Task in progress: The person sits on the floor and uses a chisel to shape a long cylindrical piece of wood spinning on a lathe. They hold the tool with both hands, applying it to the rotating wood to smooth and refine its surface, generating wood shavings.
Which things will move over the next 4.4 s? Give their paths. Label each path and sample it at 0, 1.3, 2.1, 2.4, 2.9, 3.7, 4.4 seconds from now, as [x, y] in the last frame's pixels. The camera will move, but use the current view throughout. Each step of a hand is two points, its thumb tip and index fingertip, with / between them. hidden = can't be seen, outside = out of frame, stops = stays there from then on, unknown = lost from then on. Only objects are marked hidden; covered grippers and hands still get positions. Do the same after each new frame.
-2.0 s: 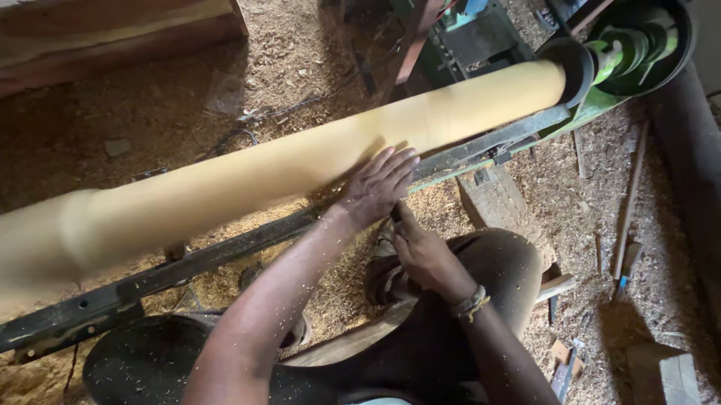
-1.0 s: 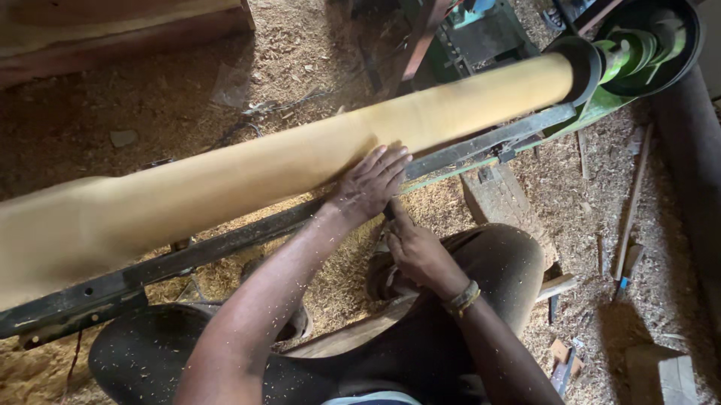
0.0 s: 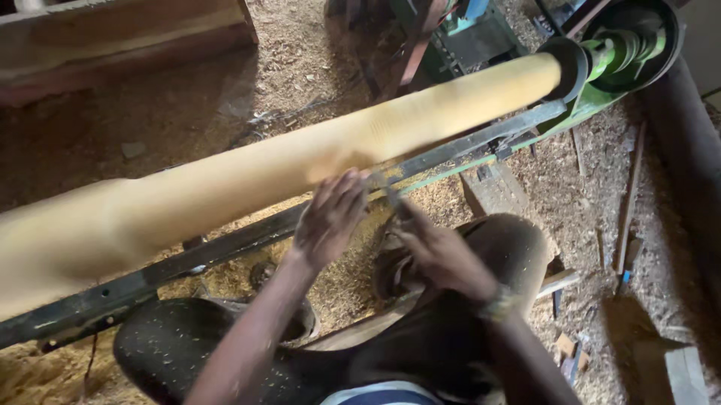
wood-handled steel chisel: [394, 200] [566, 142] [556, 206] [531, 172] [520, 153] [515, 149] [516, 150]
left hand: [357, 209]/[364, 185] [477, 122]/[463, 130] [569, 132]/[557, 151] [542, 152]/[529, 168] [521, 139]/[519, 161] [519, 139]/[511, 159] [524, 136]/[518, 159]
right hand: [406, 234]/[406, 193] [550, 150]/[556, 150] [551, 209]/[542, 206] [529, 176]/[517, 175] [511, 165]/[519, 154] [513, 167]/[513, 160] [513, 168]/[508, 163]

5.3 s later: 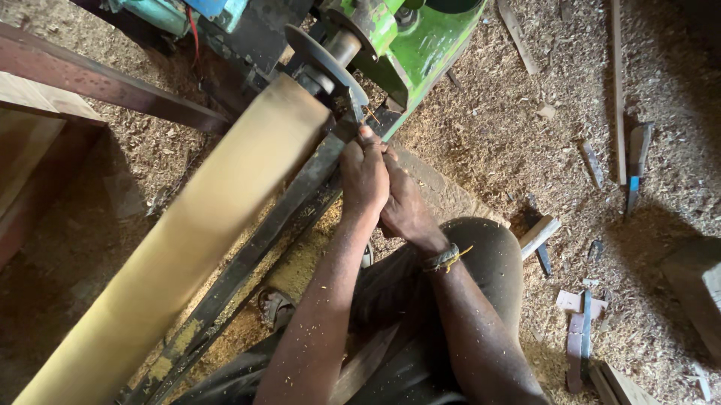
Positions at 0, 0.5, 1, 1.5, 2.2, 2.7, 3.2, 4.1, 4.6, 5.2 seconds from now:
wood-handled steel chisel: [368, 144] [367, 147] [378, 165] [372, 174] [373, 144] [370, 142] [367, 141] [372, 162] [370, 174] [373, 149]
left hand: [366, 126]/[385, 150] [364, 127]/[385, 149] [374, 143]/[378, 153] [376, 154]/[374, 161] [368, 128]/[380, 159] [368, 127]/[379, 159] [364, 124]/[376, 158] [372, 133]/[373, 154] [371, 143]/[365, 149] [367, 128]/[380, 150]
right hand: [368, 182]/[370, 155] [368, 184]/[366, 164] [368, 188]/[387, 149] [356, 206]/[386, 156] [361, 186]/[370, 164] [357, 186]/[369, 169] [355, 187]/[367, 168] [382, 171]/[376, 139] [384, 174]/[366, 148] [363, 187]/[370, 171]

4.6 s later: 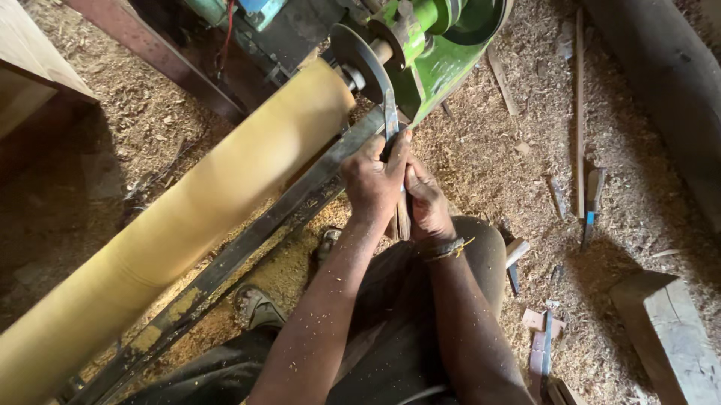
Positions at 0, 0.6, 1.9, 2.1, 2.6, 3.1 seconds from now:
wood-handled steel chisel: [397, 166] [395, 150] [395, 146] [393, 145] [395, 156] [402, 166]
left hand: [405, 137]/[397, 144] [395, 130]/[400, 152] [398, 127]/[401, 152] [396, 127]/[401, 152] [394, 120]/[395, 145] [415, 137]/[401, 154]
right hand: [409, 168]/[392, 146] [381, 183]/[388, 170] [382, 175]/[387, 166] [382, 176]/[386, 161] [391, 167]/[390, 141] [417, 163]/[395, 152]

